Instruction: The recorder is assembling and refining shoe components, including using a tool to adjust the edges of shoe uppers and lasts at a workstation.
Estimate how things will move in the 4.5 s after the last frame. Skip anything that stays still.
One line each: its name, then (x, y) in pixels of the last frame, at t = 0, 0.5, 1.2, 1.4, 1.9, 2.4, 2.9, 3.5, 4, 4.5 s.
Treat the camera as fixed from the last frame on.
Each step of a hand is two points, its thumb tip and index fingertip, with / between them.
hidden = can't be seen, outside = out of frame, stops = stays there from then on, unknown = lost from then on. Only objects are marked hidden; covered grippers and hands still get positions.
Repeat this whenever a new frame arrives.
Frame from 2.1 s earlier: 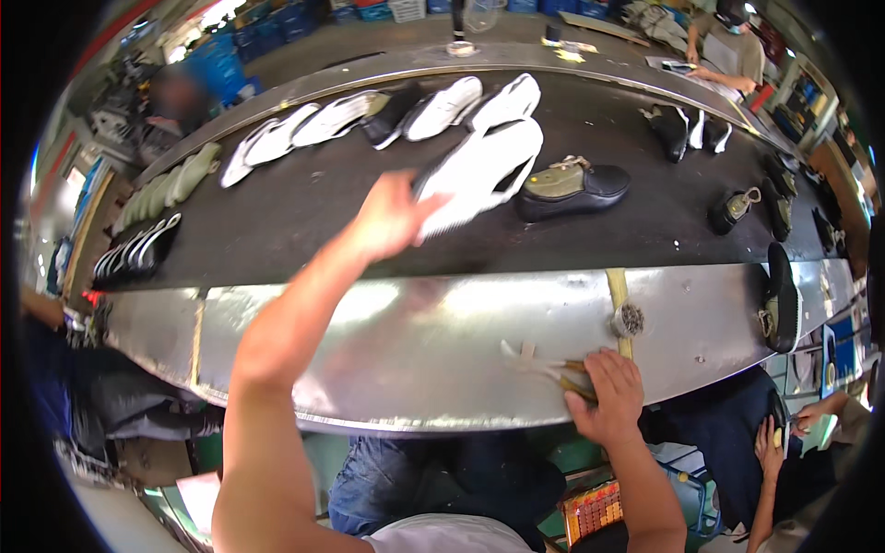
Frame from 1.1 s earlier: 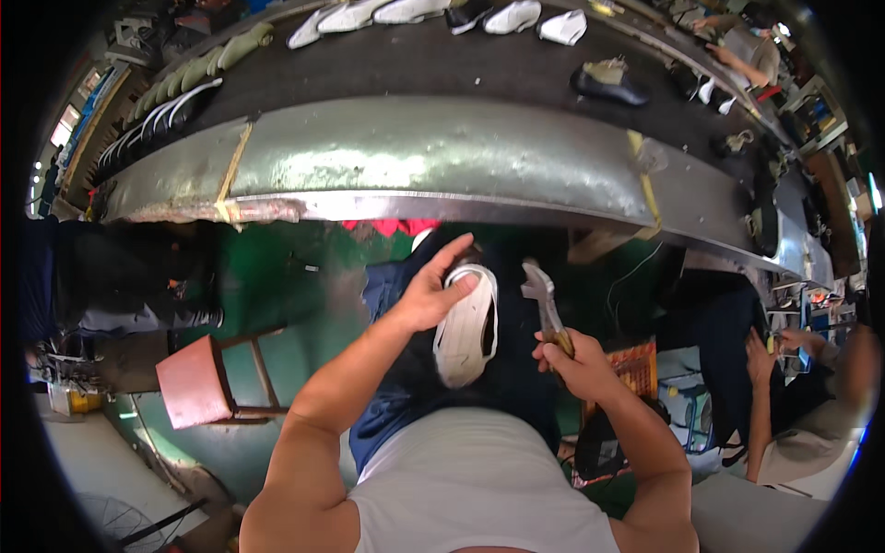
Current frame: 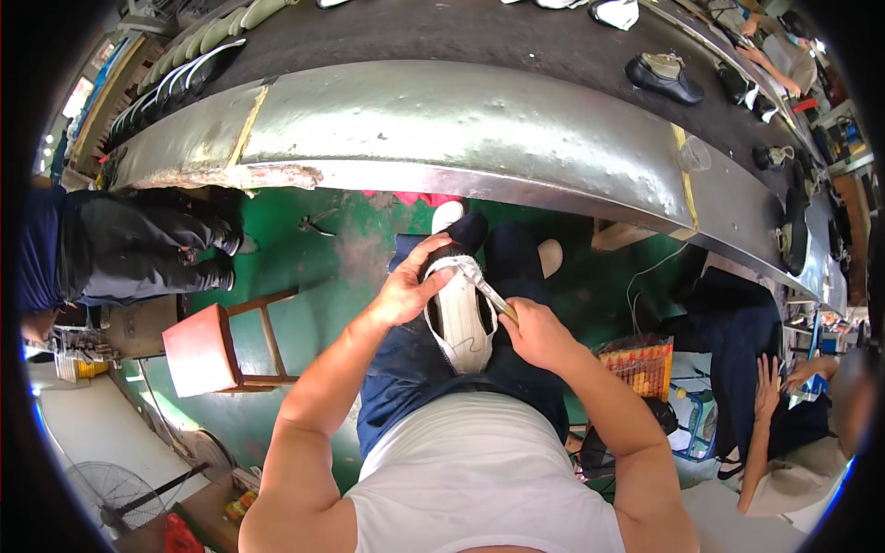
black shoe with white bottom on a last: (460, 311) (465, 313) (500, 313) (500, 308) (506, 311) (510, 312) (505, 308) (515, 305) (506, 306) (504, 306)
metal lasting pliers: (489, 293) (487, 274) (550, 309) (535, 342) (513, 336) (514, 339) (509, 339) (537, 307) (527, 283) (535, 320)
left hand: (448, 270)/(452, 242) (455, 276)/(447, 242) (481, 332)/(491, 286) (483, 347)/(471, 293) (490, 349)/(473, 291) (473, 355)/(486, 302) (459, 294)/(481, 297) (499, 319)/(504, 282) (494, 322)/(481, 278) (476, 353)/(469, 284)
right hand: (499, 316)/(504, 305) (487, 301)/(506, 297) (539, 337)/(542, 330) (554, 362)/(553, 343) (542, 348)/(538, 337) (556, 360)/(553, 346) (530, 360)/(537, 353) (549, 331)/(556, 328) (534, 306)/(550, 310) (541, 344)/(540, 341)

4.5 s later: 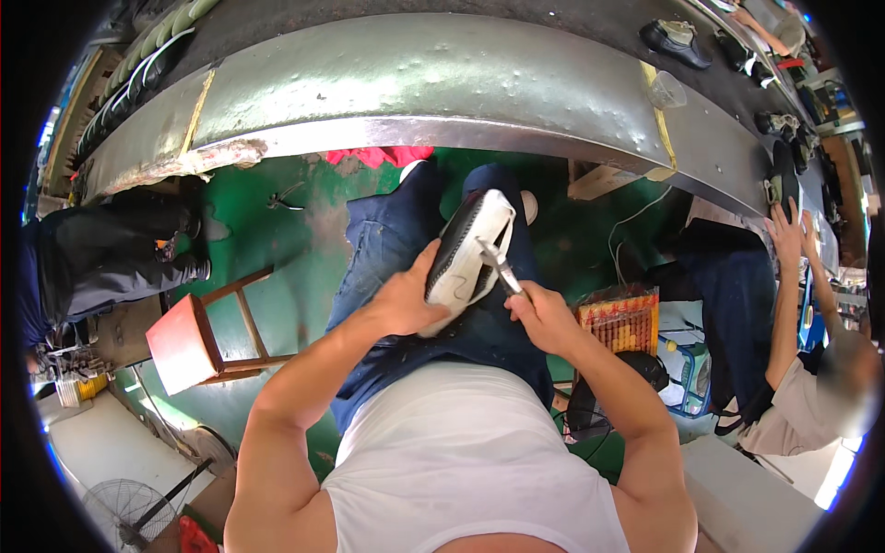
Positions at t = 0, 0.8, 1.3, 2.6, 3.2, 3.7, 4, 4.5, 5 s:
black shoe with white bottom on a last: (469, 259) (461, 270) (464, 271) (470, 275) (469, 272) (473, 271) (483, 271) (470, 274) (480, 32)
metal lasting pliers: (503, 271) (501, 280) (490, 265) (498, 237) (490, 300) (492, 322) (505, 323) (497, 273) (601, 102)
left hand: (443, 311)/(430, 239) (447, 269)/(446, 248) (440, 235)/(460, 244) (486, 244)/(458, 237) (490, 247)/(464, 238) (479, 278)/(461, 238) (462, 305)/(442, 252) (458, 305)/(433, 258) (435, 37)/(432, 11)
right hand: (511, 297)/(512, 294) (518, 314)/(516, 304) (510, 296)/(524, 295) (509, 250)/(521, 259) (509, 323)/(513, 301) (508, 341)/(523, 328) (518, 329)/(526, 349) (509, 290)/(520, 302) (607, 127)/(628, 108)

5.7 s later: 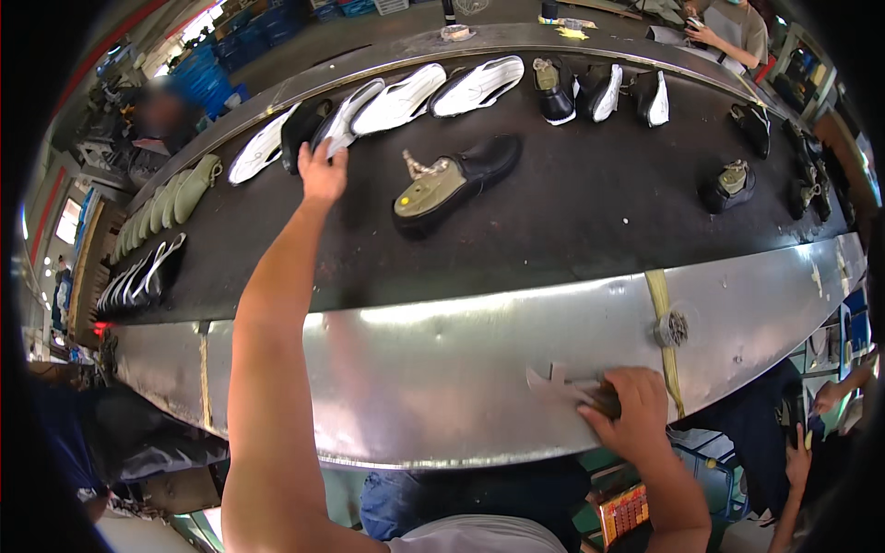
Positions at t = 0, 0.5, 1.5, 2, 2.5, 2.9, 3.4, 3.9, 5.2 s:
metal lasting pliers: (574, 390) (583, 409) (550, 352) (556, 462) (478, 525) (466, 500) (464, 498) (459, 491) (516, 488)
black shoe with white bottom on a last: (398, 100) (403, 100) (292, 403) (404, 552) (442, 534) (440, 526) (428, 528) (442, 551) (471, 513)
black shoe with white bottom on a last: (348, 115) (369, 94) (236, 334) (244, 363) stops
left hand: (342, 150)/(326, 137) (378, 121)/(354, 119) (325, 332)/(298, 285) (413, 513)/(378, 451) (436, 496)/(428, 463) (434, 483)/(427, 459) (410, 489)/(420, 460) outside/(428, 528) (452, 510)/(462, 489)
right hand: (585, 410)/(610, 378) (587, 425)/(612, 391) (562, 376)/(588, 338) (552, 491)/(560, 471) (481, 549)/(471, 542) (473, 522)/(487, 523) (480, 515)/(489, 503) (454, 519)/(448, 503) (494, 510)/(491, 499)

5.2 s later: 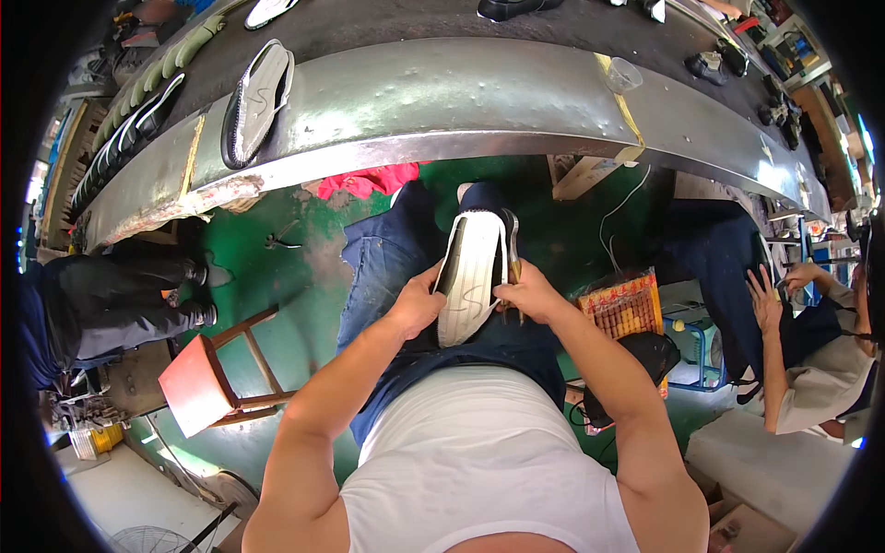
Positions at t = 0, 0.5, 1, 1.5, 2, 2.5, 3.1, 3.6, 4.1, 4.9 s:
metal lasting pliers: (513, 259) (498, 305) (485, 304) (487, 318) (503, 278) (497, 258) (509, 273) (485, 272) (460, 258) (450, 214)
black shoe with white bottom on a last: (470, 276) (478, 277) (478, 277) (481, 270) (484, 268) (485, 267) (460, 274) (447, 274) (438, 281) (434, 277)
left hand: (445, 288)/(455, 265) (460, 326)/(437, 275) (426, 273)/(448, 275) (438, 270)/(443, 263) (462, 291)/(457, 256) (473, 304)/(481, 266) (455, 230)/(442, 210) (440, 244)/(437, 206) (421, 243)/(417, 212) (414, 241)/(408, 216)
right hand: (491, 288)/(486, 277) (524, 323)/(516, 298) (522, 309)/(519, 303) (520, 331)/(513, 317) (524, 296)/(522, 281) (506, 275)/(519, 273) (507, 299)/(511, 299) (490, 301)/(481, 298) (465, 281)/(475, 282) (455, 244)/(464, 247)

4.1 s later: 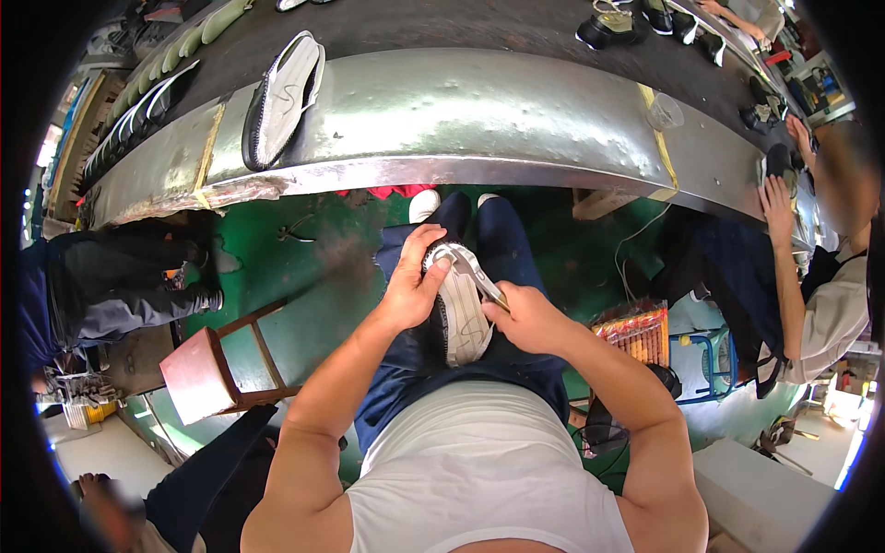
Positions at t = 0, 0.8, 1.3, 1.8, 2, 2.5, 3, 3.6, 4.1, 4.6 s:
metal lasting pliers: (483, 282) (479, 241) (548, 294) (545, 298) (545, 301) (553, 306) (530, 316) (518, 309) (496, 303) (512, 301)
black shoe with white bottom on a last: (459, 304) (454, 298) (472, 275) (469, 276) (471, 276) (484, 283) (477, 302) (492, 299) (481, 301) (484, 299)
left hand: (445, 264)/(443, 232) (437, 259)/(433, 233) (474, 344)/(467, 286) (478, 348)/(451, 283) (465, 336)/(445, 273) (485, 234)/(482, 185) (465, 306)/(462, 284) (474, 291)/(468, 300) (461, 272)/(482, 271) (476, 278)/(472, 260)
right hand: (486, 306)/(495, 307) (482, 273)/(489, 274) (543, 304)/(536, 315) (539, 308)/(533, 317) (541, 310)/(534, 320) (545, 314)/(541, 325) (537, 349)/(532, 343) (531, 341)/(534, 333) (507, 327)/(516, 326) (510, 314)/(502, 321)

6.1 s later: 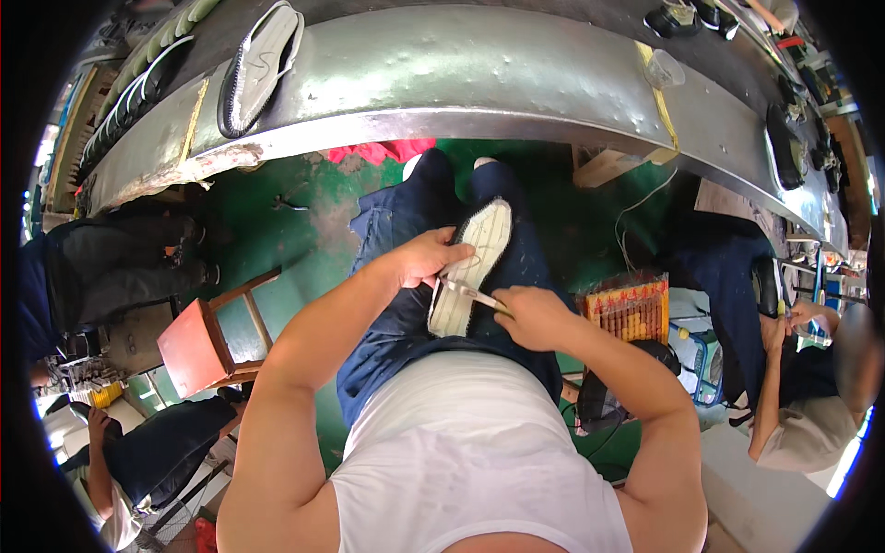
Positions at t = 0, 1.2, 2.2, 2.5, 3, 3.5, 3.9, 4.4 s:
metal lasting pliers: (478, 296) (488, 335) (527, 269) (519, 260) (521, 252) (528, 261) (497, 264) (482, 262)
black shoe with white bottom on a last: (469, 267) (478, 263) (422, 187) outside stops
black shoe with white bottom on a last: (260, 69) (260, 69) (260, 69) (260, 69) (255, 72) (303, 168) (445, 265) (445, 263)
left hand: (474, 251)/(476, 244) (475, 272)/(458, 235) (373, 222)/(387, 180) outside (270, 30)/(264, 14) (286, 120)/(279, 85) (445, 221)/(443, 186) (435, 218)/(431, 183)
right hand: (504, 316)/(509, 304) (517, 347)/(523, 340) (524, 281)/(521, 297) (517, 272)/(517, 288) (520, 266)/(517, 281) (518, 274)/(525, 287) (503, 300)/(502, 286) (482, 287)/(468, 286)

